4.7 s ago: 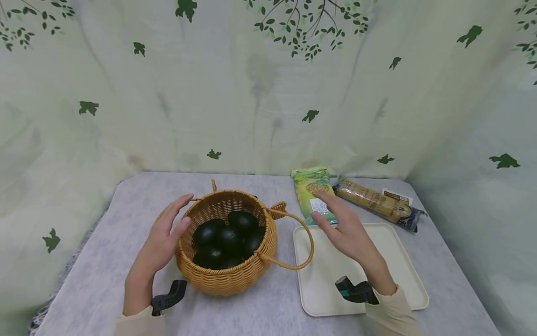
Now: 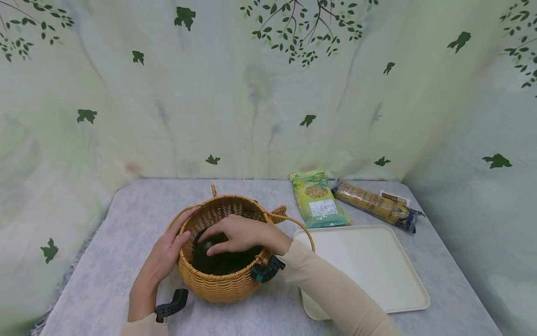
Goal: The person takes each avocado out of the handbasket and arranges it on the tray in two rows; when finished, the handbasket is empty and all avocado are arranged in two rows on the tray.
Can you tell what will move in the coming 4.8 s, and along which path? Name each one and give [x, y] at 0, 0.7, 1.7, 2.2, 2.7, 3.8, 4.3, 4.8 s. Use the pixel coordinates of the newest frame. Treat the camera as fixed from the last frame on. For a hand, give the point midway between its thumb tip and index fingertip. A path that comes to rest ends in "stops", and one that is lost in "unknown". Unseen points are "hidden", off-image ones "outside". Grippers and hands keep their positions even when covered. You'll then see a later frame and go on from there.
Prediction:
dark green avocado: [206, 256] [209, 249] [220, 240] [228, 234] [239, 229] [271, 223] [286, 226] [298, 230]
right hand: [195, 249] [201, 239] [211, 223] [218, 219] [231, 213] [268, 209] [283, 212] [296, 217]

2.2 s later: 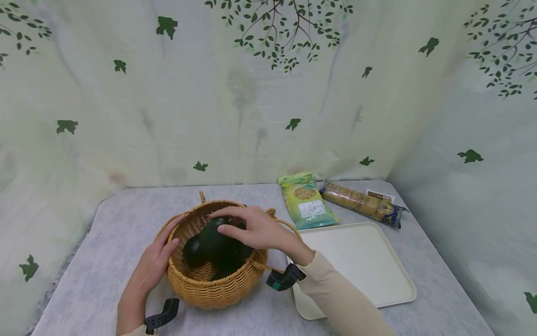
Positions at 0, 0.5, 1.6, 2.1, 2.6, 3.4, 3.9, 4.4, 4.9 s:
dark green avocado: [217, 238] [228, 232] [259, 225] [274, 227] [287, 230] [302, 231] [312, 228] [315, 230] [315, 241]
right hand: [207, 223] [220, 217] [257, 211] [272, 213] [284, 217] [298, 219] [308, 217] [309, 219] [304, 227]

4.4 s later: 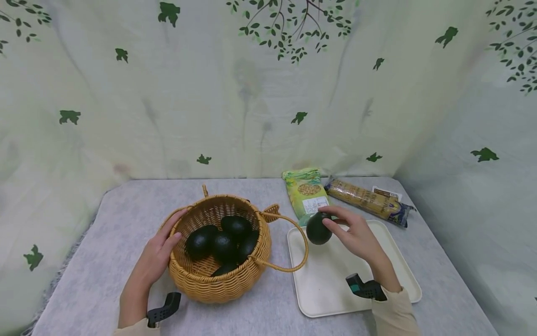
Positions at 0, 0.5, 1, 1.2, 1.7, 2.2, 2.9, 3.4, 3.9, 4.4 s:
dark green avocado: [320, 228] [318, 239] [318, 242] [318, 240] [318, 238] [316, 240] [303, 241] [301, 240] [309, 243] [312, 241]
right hand: [313, 216] [308, 225] [306, 228] [304, 230] [305, 232] [304, 235] [303, 236] [294, 237] [298, 240] [303, 235]

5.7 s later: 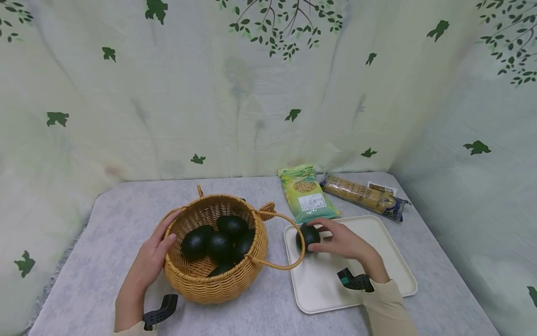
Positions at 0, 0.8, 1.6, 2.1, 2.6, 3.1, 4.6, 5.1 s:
right hand: [300, 235] [304, 231] [304, 228] [297, 212] [276, 202] [253, 201] [194, 221] [189, 231]

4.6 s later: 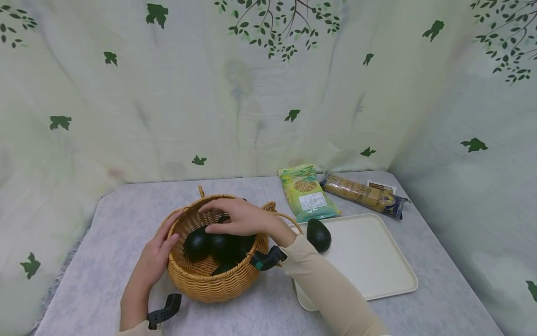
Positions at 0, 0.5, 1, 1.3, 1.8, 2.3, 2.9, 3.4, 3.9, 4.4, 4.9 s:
right hand: [195, 221] [190, 231] [194, 237] [195, 240] [198, 245] [201, 247] [203, 251] [202, 251] [200, 249] [197, 244] [200, 239]

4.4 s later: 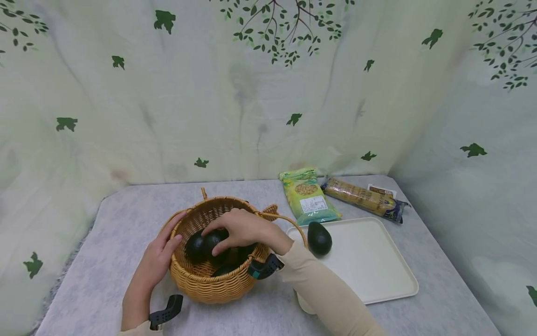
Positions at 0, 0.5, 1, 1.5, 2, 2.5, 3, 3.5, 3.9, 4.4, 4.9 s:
dark green avocado: [217, 245] [219, 243] [221, 242] [228, 238] [237, 236] [246, 236] [258, 234] [270, 230] [281, 233] [298, 233] [314, 231]
right hand: [200, 245] [203, 240] [206, 236] [215, 231] [225, 226] [235, 226] [248, 223] [262, 221] [273, 223] [290, 225] [304, 221]

